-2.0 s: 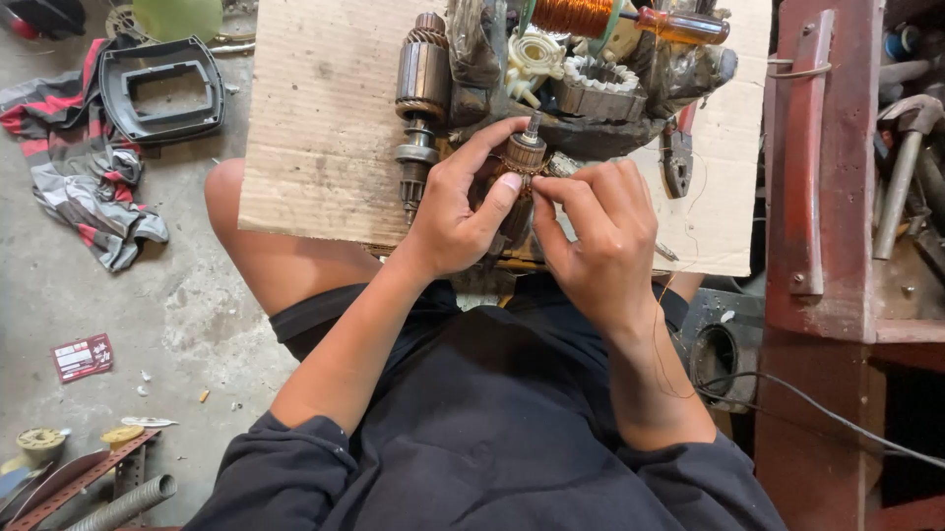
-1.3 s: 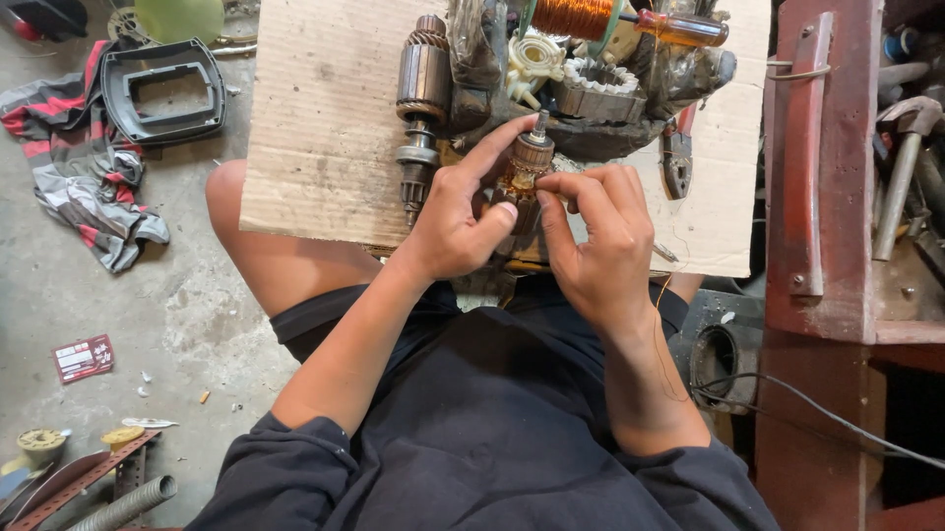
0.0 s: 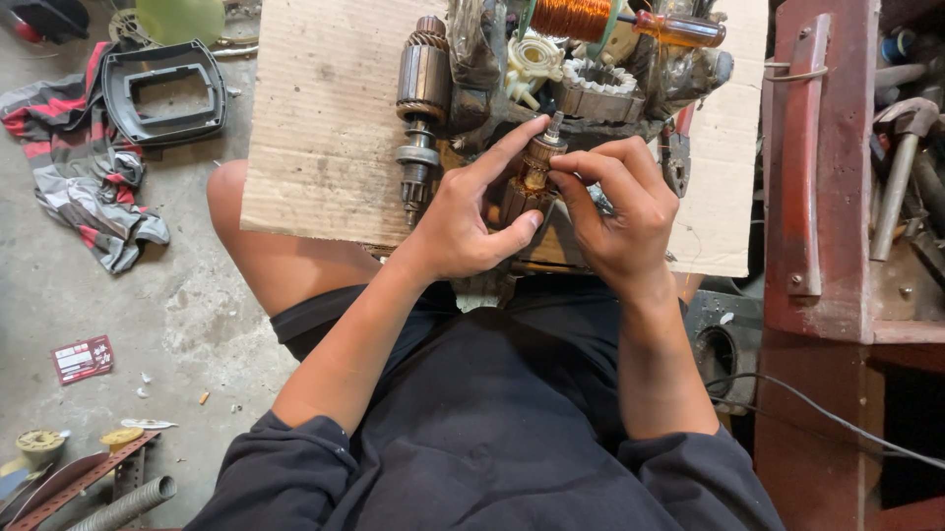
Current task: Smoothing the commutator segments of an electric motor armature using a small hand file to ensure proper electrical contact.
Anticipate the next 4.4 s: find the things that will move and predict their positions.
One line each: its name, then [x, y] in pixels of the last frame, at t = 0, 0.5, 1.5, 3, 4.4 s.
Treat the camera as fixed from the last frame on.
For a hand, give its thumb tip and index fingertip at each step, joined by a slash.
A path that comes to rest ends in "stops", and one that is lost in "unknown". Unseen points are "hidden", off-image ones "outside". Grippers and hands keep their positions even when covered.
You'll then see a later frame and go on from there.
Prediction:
small motor armature with copper windings: [532, 184] [532, 186] [529, 190] [512, 183] [507, 184]
left hand: [527, 223]/[539, 120] [527, 223]/[540, 119] [528, 225]/[544, 130] [525, 189]/[533, 130] [512, 186]/[524, 135]
right hand: [556, 162]/[556, 157] [557, 157]/[565, 154] [556, 164]/[564, 160] [534, 170]/[542, 167] [530, 173]/[526, 167]

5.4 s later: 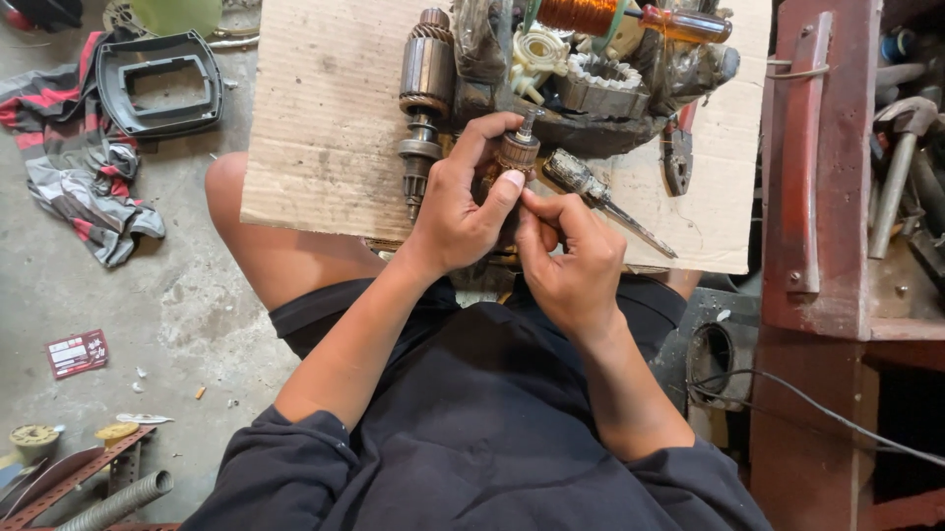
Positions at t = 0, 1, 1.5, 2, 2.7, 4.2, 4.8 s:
small motor armature with copper windings: [508, 177] [506, 167] [503, 171] [491, 173] [487, 170] [511, 176] [510, 178]
left hand: [513, 176]/[522, 124] [490, 148]/[512, 112] [491, 148]/[519, 128] [471, 139]/[506, 122] [463, 136]/[501, 119] [495, 162]/[525, 121] [491, 158]/[522, 111]
right hand: [525, 209]/[522, 201] [494, 211]/[524, 166] [492, 214]/[516, 201] [484, 212]/[505, 208] [488, 215]/[494, 212] [534, 167]/[534, 157] [552, 162]/[551, 153]

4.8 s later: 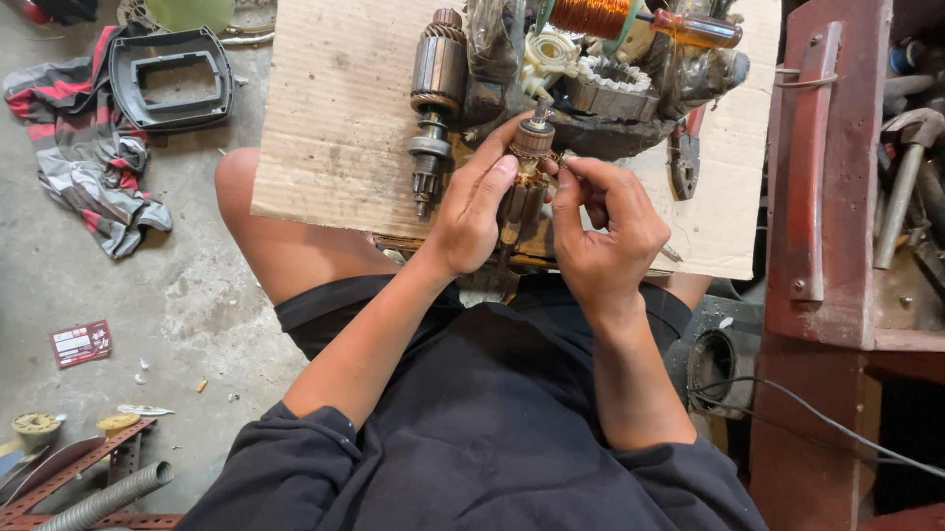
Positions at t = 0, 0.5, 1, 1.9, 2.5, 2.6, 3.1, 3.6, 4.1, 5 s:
left hand: [506, 158]/[539, 112] [509, 160]/[543, 117] [534, 186]/[517, 107] [532, 179]/[538, 176] [530, 178]/[541, 177] [526, 176]/[537, 179] [531, 186]/[542, 193] [535, 184]/[541, 185] [557, 198]/[558, 180] [558, 205]/[558, 202]
right hand: [567, 164]/[567, 155] [553, 168]/[551, 157] [561, 174]/[558, 168] [559, 184]/[558, 179] [559, 192]/[556, 190] [549, 194]/[548, 192] [561, 181]/[559, 177] [567, 187]/[571, 191] [564, 197]/[558, 200] [577, 195]/[579, 191]

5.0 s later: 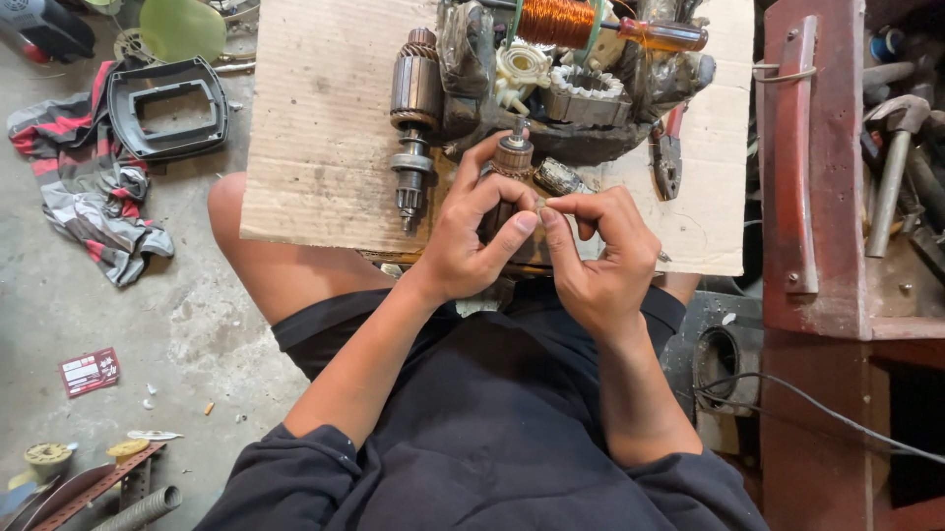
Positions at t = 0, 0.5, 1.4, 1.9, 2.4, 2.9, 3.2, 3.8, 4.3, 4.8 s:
left hand: [530, 214]/[531, 211] [524, 222]/[528, 217] [490, 201]/[492, 119] [495, 190]/[500, 131] [490, 192]/[500, 134] [500, 197]/[502, 139] [502, 200]/[502, 140] [494, 194]/[500, 141] [512, 203]/[512, 167] [514, 197]/[522, 180]
right hand: [547, 204]/[548, 200] [533, 206]/[534, 202] [539, 183]/[546, 177] [527, 176]/[533, 170] [530, 176]/[533, 170] [526, 182]/[527, 178] [529, 190]/[526, 191] [526, 178]/[519, 174] [530, 180]/[527, 180] [532, 195]/[531, 193]

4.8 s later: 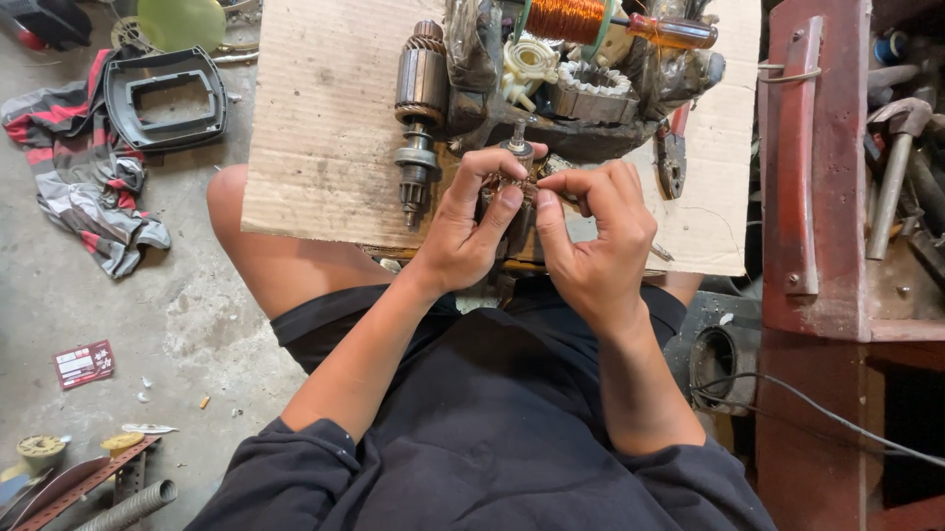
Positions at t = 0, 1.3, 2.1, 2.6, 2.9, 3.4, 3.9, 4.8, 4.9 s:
left hand: [523, 189]/[531, 172] [518, 194]/[529, 198] [512, 189]/[528, 195] [515, 191]/[532, 197] [518, 194]/[535, 196] [517, 194]/[501, 111] [498, 193]/[519, 123] [511, 190]/[522, 133] [512, 191]/[520, 134]

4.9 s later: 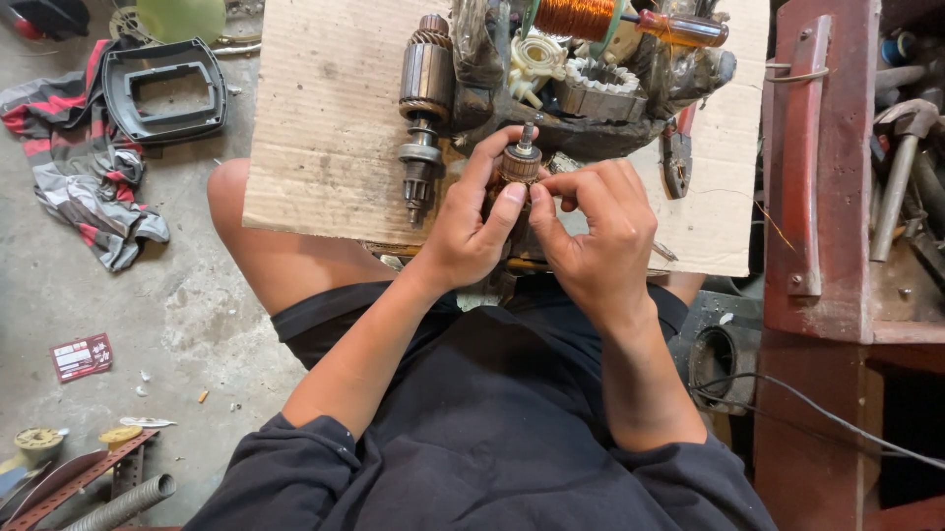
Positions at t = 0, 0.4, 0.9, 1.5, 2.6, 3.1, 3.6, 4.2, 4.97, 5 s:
small motor armature with copper windings: [515, 192] [517, 194] [517, 194] [517, 196] [519, 197] [515, 194] [512, 193] [505, 193] [496, 194] [495, 194]
left hand: [516, 188]/[525, 130] [515, 191]/[524, 128] [518, 192]/[527, 132] [518, 195]/[522, 135] [523, 198]/[526, 139] [518, 191]/[522, 133] [501, 176]/[531, 130] [489, 164]/[523, 137] [474, 151]/[508, 129] [474, 150]/[507, 128]
right hand: [538, 180]/[541, 187] [541, 182]/[543, 184] [544, 177]/[549, 184] [544, 179]/[554, 195] [549, 184]/[550, 193] [542, 199]/[536, 196] [532, 213]/[528, 205] [526, 226]/[510, 211] [520, 243]/[504, 230] [519, 244]/[503, 230]

